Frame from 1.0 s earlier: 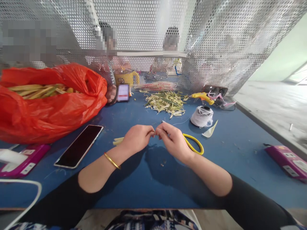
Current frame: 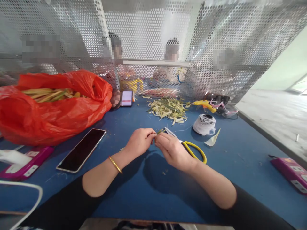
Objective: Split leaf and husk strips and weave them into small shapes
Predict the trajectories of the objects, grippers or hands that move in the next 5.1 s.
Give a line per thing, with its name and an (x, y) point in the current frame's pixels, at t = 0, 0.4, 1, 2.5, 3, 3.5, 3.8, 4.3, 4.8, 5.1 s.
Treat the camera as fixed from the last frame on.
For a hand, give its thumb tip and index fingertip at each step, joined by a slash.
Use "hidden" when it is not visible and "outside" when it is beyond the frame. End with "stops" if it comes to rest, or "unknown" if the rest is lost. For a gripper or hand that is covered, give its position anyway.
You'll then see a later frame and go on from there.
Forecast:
bundle of pale green leaf strips: (139, 142) (140, 144) hidden (150, 170) (150, 171) (150, 173) (150, 171) stops
left hand: (155, 135)/(156, 143) (155, 138)/(158, 143) (155, 142)/(153, 146) (158, 144)/(158, 146) (161, 147)/(159, 149) (160, 146)/(158, 146) (160, 144)/(156, 143) (159, 146)/(156, 144) (153, 144)/(157, 144) (153, 142)/(154, 144)
right hand: (158, 142)/(157, 150) (163, 134)/(162, 141) (160, 138)/(160, 144) (159, 145)/(162, 151) (159, 137)/(158, 141) (160, 145)/(160, 147) (161, 145)/(163, 147) (161, 142)/(158, 138) (162, 145)/(156, 143) (161, 144)/(155, 143)

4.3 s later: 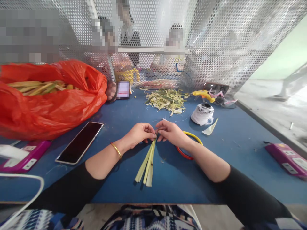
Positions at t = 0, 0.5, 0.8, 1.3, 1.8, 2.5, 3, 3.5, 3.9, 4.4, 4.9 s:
bundle of pale green leaf strips: (150, 159) (149, 159) (149, 159) (149, 157) (150, 155) (150, 154) (150, 152) (149, 155) (148, 157) (149, 159) (149, 160)
left hand: (157, 137)/(154, 134) (151, 135)/(155, 135) (151, 133)/(152, 135) (153, 132)/(155, 134) (152, 129)/(152, 132) (146, 126)/(147, 130) (152, 126)/(152, 129) (153, 130)/(153, 135) (154, 132)/(155, 135) (155, 135)/(156, 137) (155, 137)/(158, 138)
right hand: (159, 133)/(156, 129) (160, 136)/(155, 133) (159, 135)/(154, 133) (156, 135)/(155, 135) (164, 135)/(162, 137) (157, 137)/(157, 137) (158, 136)/(158, 136) (160, 137)/(159, 138) (156, 133)/(157, 134) (155, 131)/(156, 133) (155, 130)/(156, 132)

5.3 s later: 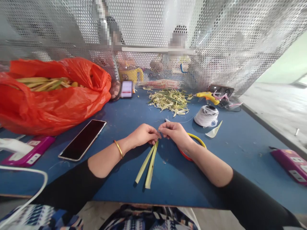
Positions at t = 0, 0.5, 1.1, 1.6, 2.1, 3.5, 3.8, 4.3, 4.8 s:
left hand: (157, 138)/(161, 139) (159, 138)/(162, 139) (160, 138)/(160, 140) (162, 135)/(160, 139) (160, 133)/(159, 137) (158, 135)/(158, 133) (159, 136)/(158, 134) (154, 135)/(157, 135) (152, 132)/(156, 133)
right hand: (159, 129)/(160, 132) (160, 127)/(158, 126) (159, 133)/(161, 135) (159, 131)/(162, 134) (160, 130)/(162, 133) (160, 132)/(161, 132) (160, 135)/(157, 131) stops

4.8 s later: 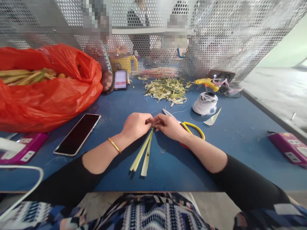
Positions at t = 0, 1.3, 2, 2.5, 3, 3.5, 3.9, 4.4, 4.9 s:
left hand: (148, 123)/(153, 124) (152, 120)/(153, 123) (153, 120)/(152, 122) (153, 121)/(153, 123) (147, 119)/(148, 122) (145, 119)/(147, 122) (150, 118)/(150, 119) (149, 121)/(150, 124) (151, 115)/(152, 118)
right hand: (157, 128)/(152, 125) (155, 125)/(153, 122) (156, 122)/(158, 124) (155, 121)/(157, 124) (164, 128)/(164, 130) (151, 129)/(155, 132) (150, 125)/(155, 129) (154, 127)/(158, 132) (152, 119)/(157, 127)

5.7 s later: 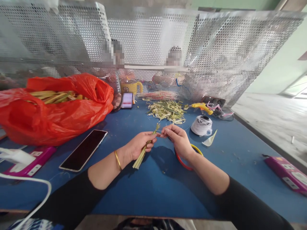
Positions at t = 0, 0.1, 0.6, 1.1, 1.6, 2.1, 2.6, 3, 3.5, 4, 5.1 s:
bundle of pale green leaf strips: (146, 146) (146, 144) (143, 144) (143, 128) (140, 125) (140, 126) (142, 128) (137, 133) (141, 143) (141, 140) (155, 115)
scissors with red and yellow handles: (186, 153) (186, 153) (186, 153) (180, 146) (186, 153) (160, 156) (157, 152) (167, 148) (165, 154) stops
left hand: (159, 136)/(159, 137) (158, 135)/(158, 136) (158, 132)/(153, 136) (152, 128)/(149, 133) (148, 125)/(145, 131) (146, 125)/(143, 132) (147, 128)/(144, 135) (150, 127)/(146, 130) (159, 131)/(150, 134) (150, 122)/(150, 127) (163, 136)/(164, 130)
right hand: (164, 129)/(164, 134) (164, 130)/(163, 135) (155, 142)/(156, 147) (192, 159)/(186, 147) (180, 156)/(171, 145) (176, 139)/(148, 157) (165, 133)/(143, 147) (160, 152)/(167, 151) (149, 135)/(153, 141) (163, 118)/(161, 121) (161, 136)/(159, 137)

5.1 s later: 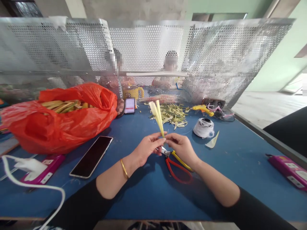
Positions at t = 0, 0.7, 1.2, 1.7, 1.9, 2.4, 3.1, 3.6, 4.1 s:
bundle of pale green leaf strips: (159, 120) (171, 128) (166, 137) (164, 146) (163, 152) (160, 148) (161, 149) (160, 148) (168, 136)
left hand: (167, 140)/(168, 134) (171, 145)/(168, 150) (166, 147)/(171, 149) (164, 142)/(170, 151) (169, 147)/(171, 153) (163, 145)/(167, 149) (167, 145)/(168, 147) (168, 147)/(166, 149) (170, 144)/(171, 148)
right hand: (165, 140)/(164, 141) (167, 138)/(170, 143) (167, 140)/(169, 145) (168, 137)/(172, 145) (166, 138)/(172, 147) (163, 147)/(162, 150) (170, 140)/(171, 143) (161, 150)/(158, 150) (169, 140)/(172, 148)

